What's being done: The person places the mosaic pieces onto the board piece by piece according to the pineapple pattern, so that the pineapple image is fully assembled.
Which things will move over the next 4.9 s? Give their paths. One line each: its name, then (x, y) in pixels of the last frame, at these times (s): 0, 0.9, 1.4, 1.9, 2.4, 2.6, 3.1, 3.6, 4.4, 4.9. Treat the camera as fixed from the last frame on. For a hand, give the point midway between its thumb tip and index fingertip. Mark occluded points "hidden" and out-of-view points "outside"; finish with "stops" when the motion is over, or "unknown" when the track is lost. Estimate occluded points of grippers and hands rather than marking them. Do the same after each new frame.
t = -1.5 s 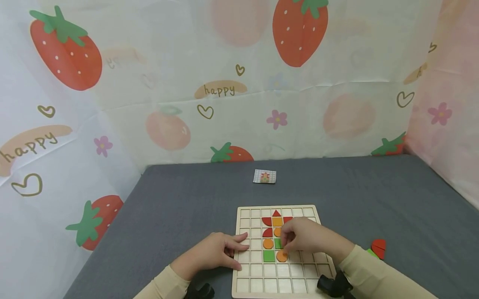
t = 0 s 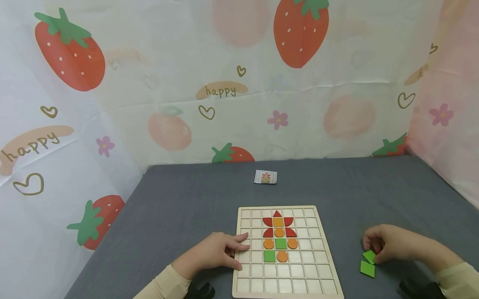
green square mosaic piece: (370, 257) (325, 242) (297, 250) (294, 256) stops
right hand: (358, 249) (315, 233) (292, 240) (289, 244) (289, 245) (290, 246) (293, 244) (330, 230) (369, 240) (372, 241)

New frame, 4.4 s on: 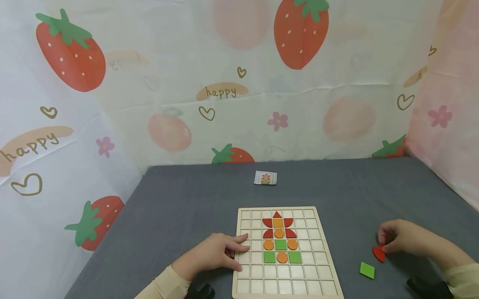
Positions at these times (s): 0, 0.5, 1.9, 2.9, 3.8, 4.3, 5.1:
red quarter-circle mosaic piece: (382, 246) (384, 249) (306, 249) (270, 271) stops
right hand: (369, 241) (372, 242) (298, 243) (268, 260) (267, 261) (268, 263) (283, 245)

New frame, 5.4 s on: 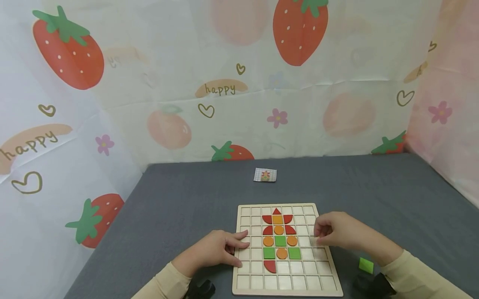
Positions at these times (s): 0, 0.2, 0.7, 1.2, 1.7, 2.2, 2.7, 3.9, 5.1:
green square mosaic piece: (366, 266) (366, 266) (364, 266) (352, 259) (300, 259) (284, 263) stops
right hand: (308, 235) (328, 238) (354, 256) (341, 249) (294, 248) (279, 252) (280, 256) (338, 231) (359, 244)

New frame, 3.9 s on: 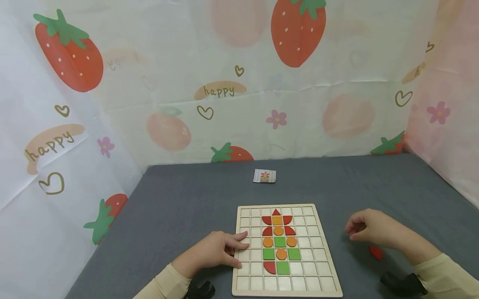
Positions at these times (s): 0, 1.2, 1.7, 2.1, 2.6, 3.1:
red quarter-circle mosaic piece: (376, 252) (370, 249) (347, 241) (315, 254) (296, 267) (296, 268)
right hand: (338, 232) (358, 244) (335, 239) (307, 247) (291, 255) (290, 257)

